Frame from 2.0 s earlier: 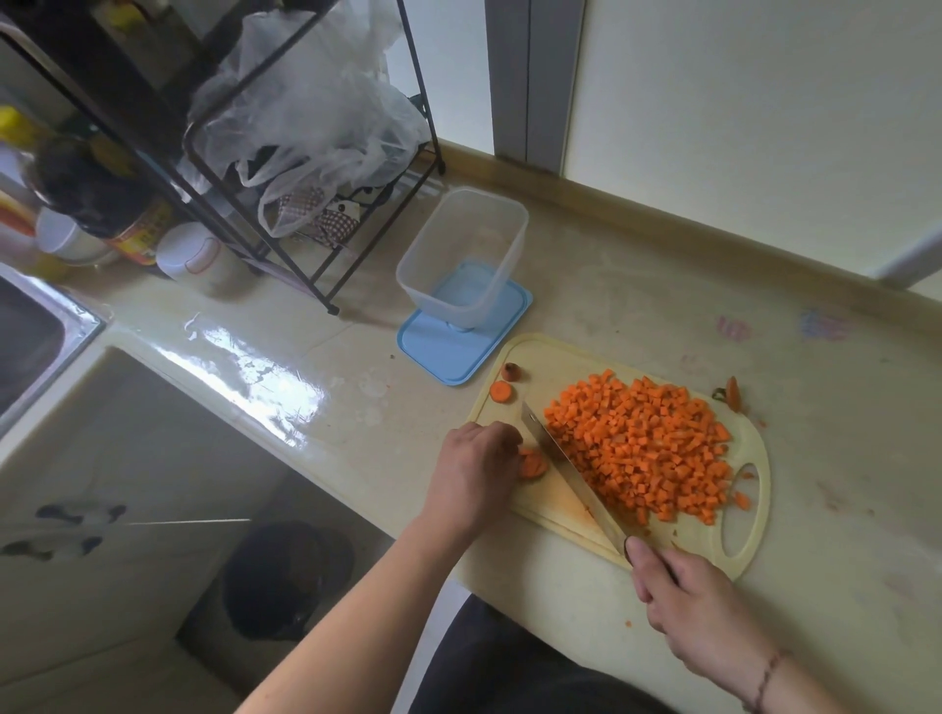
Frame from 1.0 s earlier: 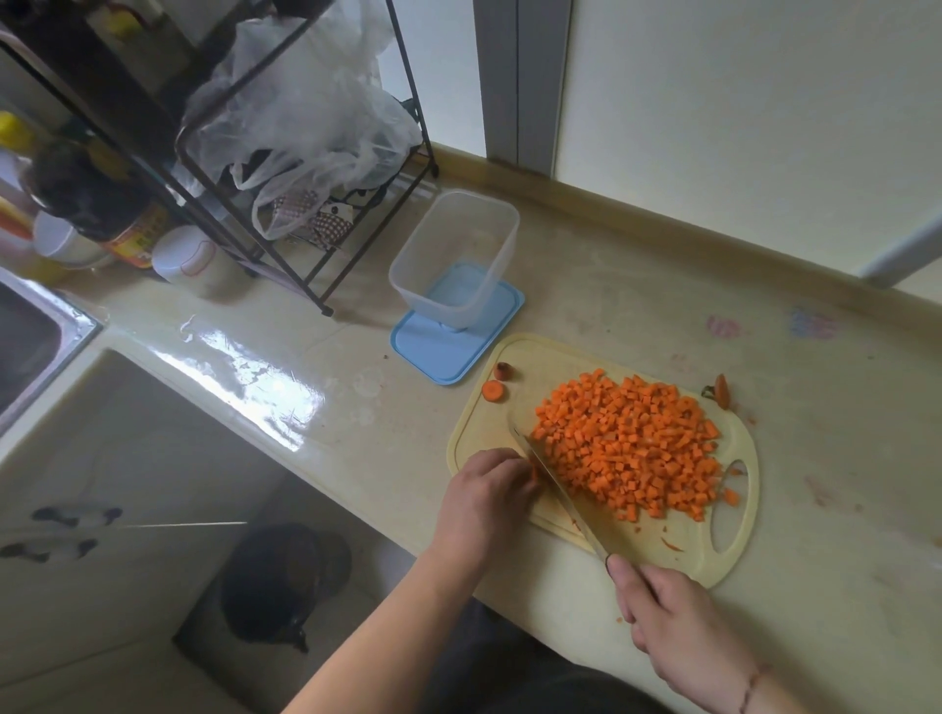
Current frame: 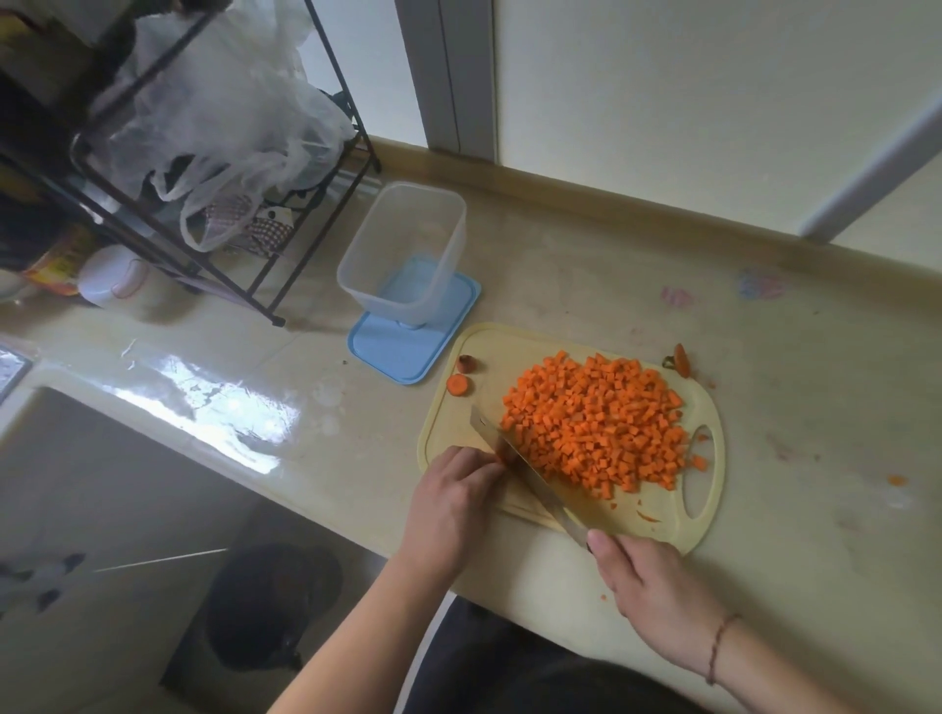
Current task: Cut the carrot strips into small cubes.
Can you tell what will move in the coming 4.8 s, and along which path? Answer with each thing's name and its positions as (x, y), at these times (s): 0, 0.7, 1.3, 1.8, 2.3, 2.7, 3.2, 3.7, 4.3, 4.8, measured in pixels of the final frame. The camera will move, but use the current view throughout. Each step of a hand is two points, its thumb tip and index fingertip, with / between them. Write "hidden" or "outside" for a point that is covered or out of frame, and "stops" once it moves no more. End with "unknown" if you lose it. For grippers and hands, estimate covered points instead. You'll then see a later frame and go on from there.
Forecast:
steel cleaver with black handle: (533, 480) (526, 478) (523, 479) (510, 463) (557, 432) (557, 444) (517, 463) (501, 453) (487, 446) (494, 469)
round carrot slice: (458, 384) (458, 384) (458, 384) (458, 384) (458, 384) (458, 388) (490, 455) (488, 456) (485, 459) (478, 464)
left hand: (493, 476)/(504, 462) (496, 472)/(504, 461) (497, 469)/(499, 464) (477, 477)/(490, 463) (511, 433)/(507, 433) (462, 401)/(458, 388) (496, 464)/(496, 456) (491, 468)/(497, 458) (481, 476)/(491, 466) (474, 475)/(488, 467)
right hand: (596, 526)/(616, 582) (586, 532)/(606, 584) (585, 533)/(612, 583) (571, 516)/(593, 569) (609, 489)/(625, 557) (613, 508)/(637, 565) (572, 523)/(601, 573) (556, 513)/(583, 562) (543, 504)/(569, 555) (554, 519)/(584, 575)

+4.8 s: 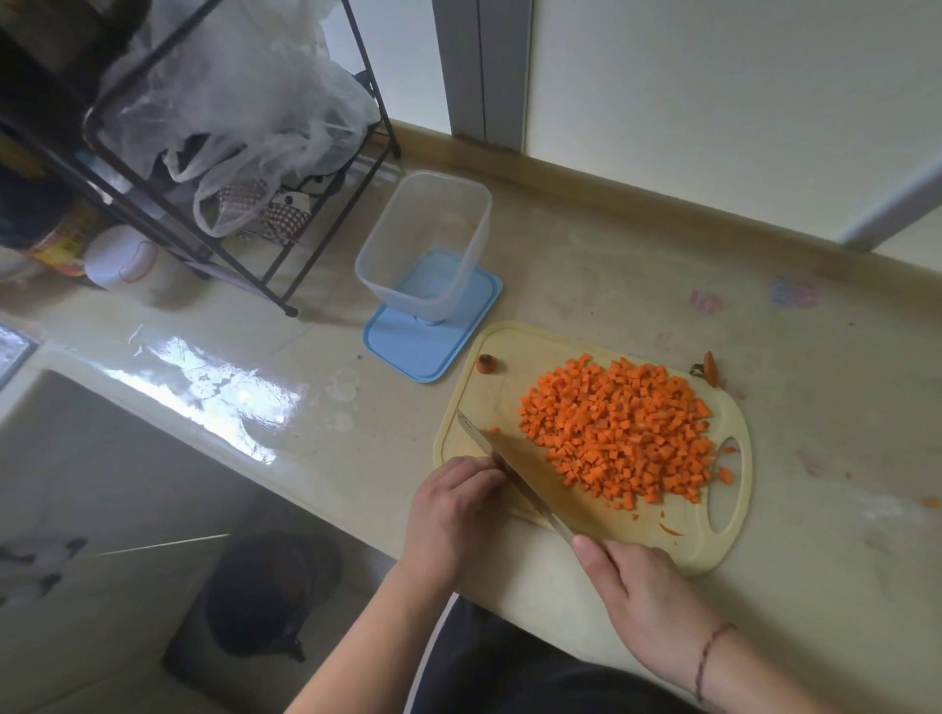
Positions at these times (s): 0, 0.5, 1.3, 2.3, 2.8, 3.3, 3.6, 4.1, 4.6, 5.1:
steel cleaver with black handle: (518, 478) (555, 467) (549, 469) (529, 454) (532, 476) (538, 462) (546, 480) (521, 460) (581, 449) (519, 478)
round carrot slice: (497, 470) (507, 457) (512, 447) (503, 448) (501, 460) (520, 478) (523, 478) (520, 479) (525, 457) (494, 463)
left hand: (493, 481)/(507, 473) (488, 479)/(502, 470) (521, 469)/(523, 456) (506, 475)/(515, 459) (510, 470)/(512, 463) (527, 500)/(519, 489) (522, 479)/(518, 473) (525, 482)/(518, 477) (520, 449)/(525, 441) (492, 465)/(489, 456)
right hand: (583, 536)/(608, 591) (646, 542)/(663, 573) (589, 524)/(591, 570) (592, 511)/(608, 558) (601, 541)/(619, 589) (597, 518)/(628, 577) (612, 544)/(639, 599) (588, 519)/(614, 575) (647, 520)/(635, 569) (590, 543)/(584, 576)

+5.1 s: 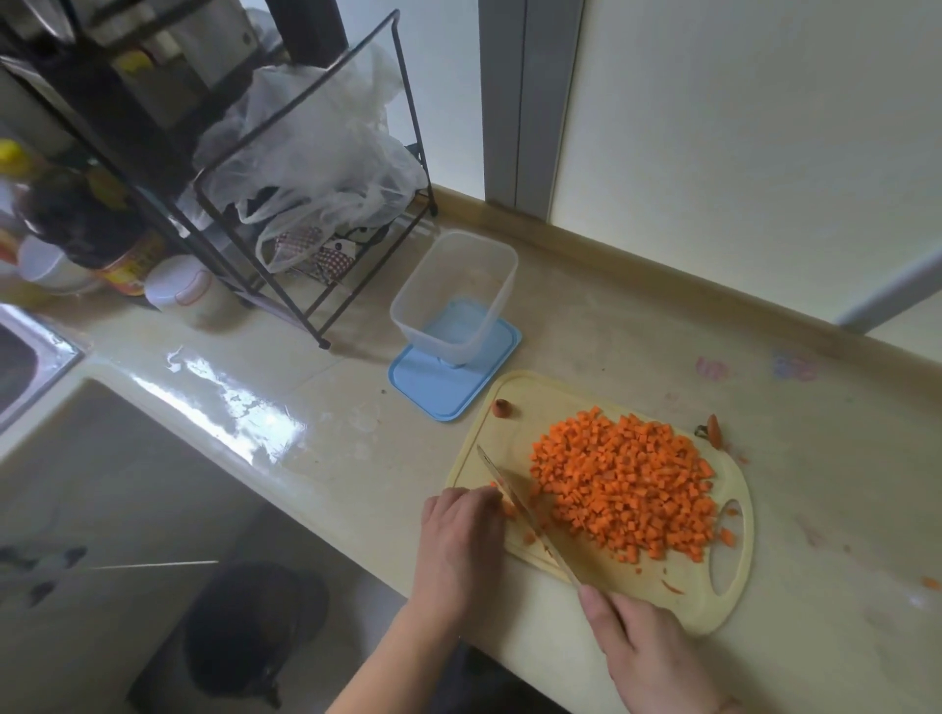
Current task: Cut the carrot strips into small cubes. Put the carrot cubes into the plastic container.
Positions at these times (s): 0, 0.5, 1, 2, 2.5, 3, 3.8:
steel cleaver with black handle: (530, 518) (519, 517) (503, 482) (615, 572) (679, 617) (800, 597) (787, 561)
left hand: (502, 505)/(499, 497) (500, 516)/(499, 508) (504, 515)/(509, 513) (601, 492)/(578, 497) (574, 459)/(574, 450) (682, 484)/(672, 436) (707, 502)/(691, 440)
right hand: (597, 585)/(587, 624) (584, 597)/(562, 591) (549, 543)/(567, 601) (641, 616)/(684, 627) outside/(780, 679) (849, 686)/(839, 673) (824, 632)/(781, 649)

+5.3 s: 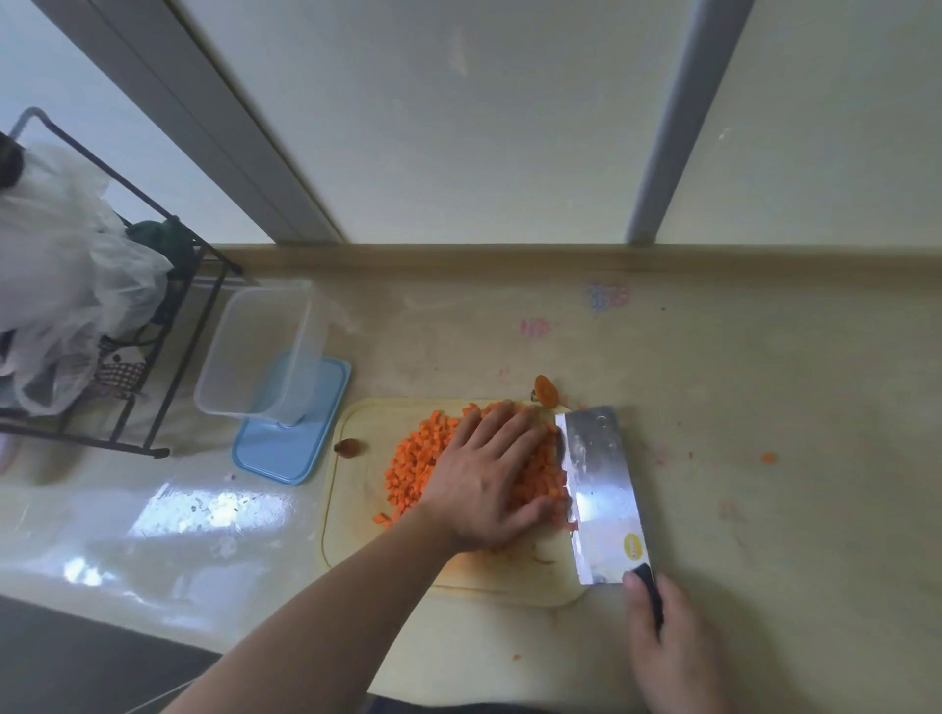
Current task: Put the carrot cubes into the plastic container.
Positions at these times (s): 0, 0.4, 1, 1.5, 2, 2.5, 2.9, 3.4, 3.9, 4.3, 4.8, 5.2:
steel cleaver with black handle: (602, 496) (570, 500) (560, 523) (573, 517) (576, 512) (487, 476) (303, 412) (272, 379) (263, 358) (253, 369) (258, 371) (263, 374)
pile of diced carrot cubes: (474, 474) (473, 477) (487, 480) (494, 481) (506, 472) (460, 439) (300, 383) (298, 359) (288, 356) (451, 494) stops
left hand: (553, 492)/(539, 422) (557, 495)/(537, 418) (552, 495)/(546, 441) (561, 483)/(552, 431) (564, 478)/(551, 425) (473, 444)/(458, 392) (296, 383)/(287, 342) (269, 353)/(282, 320) (272, 360)/(295, 306) (275, 331)/(297, 298) (249, 331)/(243, 289) (206, 354)/(221, 318)
right hand: (624, 569)/(625, 601) (584, 563)/(592, 589) (586, 571)/(585, 601) (604, 558)/(617, 598) (613, 549)/(623, 588) (519, 504)/(538, 548) (329, 419)/(356, 454) (292, 374)/(308, 407) (278, 357)/(284, 389) (277, 365)/(285, 398) (300, 378)/(312, 410) (305, 384)/(319, 420)

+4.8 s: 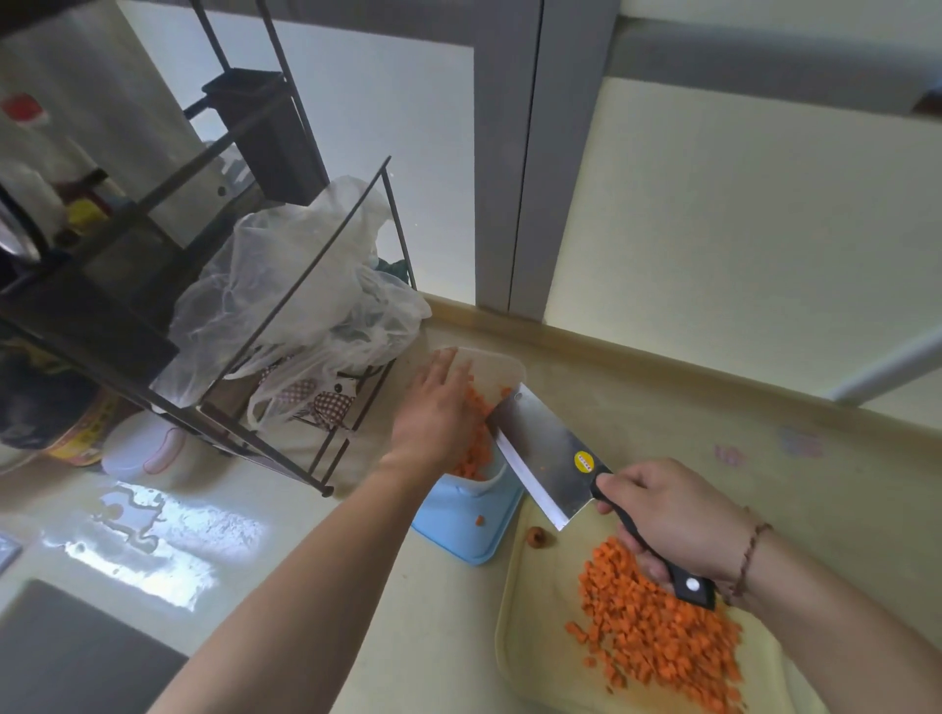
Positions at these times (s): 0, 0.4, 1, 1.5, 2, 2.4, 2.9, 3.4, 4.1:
steel cleaver with black handle: (542, 455) (547, 459) (800, 583) (846, 660) (801, 635) (751, 629) (765, 651) (795, 655) (594, 510)
pile of diced carrot cubes: (653, 626) (653, 626) (653, 626) (653, 626) (657, 608) (654, 607) (676, 616) (710, 611) (530, 477)
left hand: (466, 393)/(464, 349) (419, 404)/(431, 370) (556, 524)/(550, 470) (752, 614)/(706, 523) (741, 612)/(712, 555) (773, 659)/(727, 566) (746, 623)/(728, 568) (771, 617)/(750, 563) (573, 478)/(553, 436)
right hand: (600, 477)/(603, 514) (604, 485)/(606, 524) outside outside outside outside outside outside (637, 552)/(648, 593)

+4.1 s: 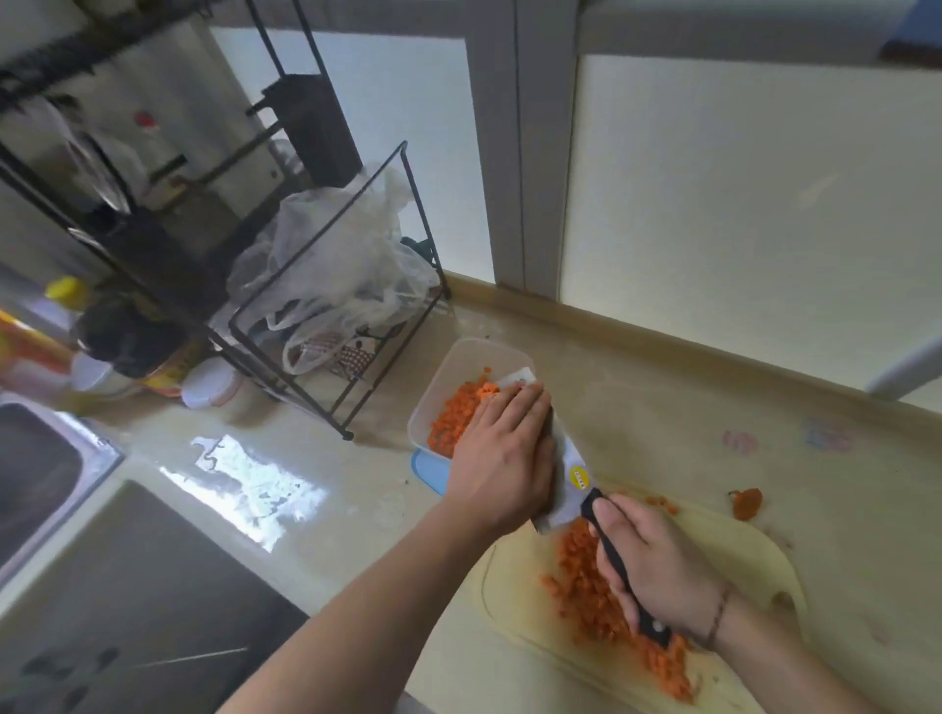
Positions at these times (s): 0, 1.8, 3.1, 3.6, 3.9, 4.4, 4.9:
steel cleaver with black handle: (561, 459) (790, 659) (678, 585) (711, 592) (722, 580) (623, 499) (511, 418)
pile of diced carrot cubes: (508, 427) (635, 618) (622, 570) (659, 579) (668, 572) (598, 497) (492, 422)
left hand: (548, 432)/(540, 396) (687, 564)/(672, 480) (687, 604)/(664, 523) (721, 616)/(689, 530) (729, 605)/(697, 521) (632, 503)/(592, 435) (516, 401)/(499, 380)
right hand: (596, 500)/(603, 539) outside (689, 677)/(675, 713) (730, 692)/outside (745, 684)/(732, 713) (648, 574)/(654, 620) (529, 455)/(538, 490)

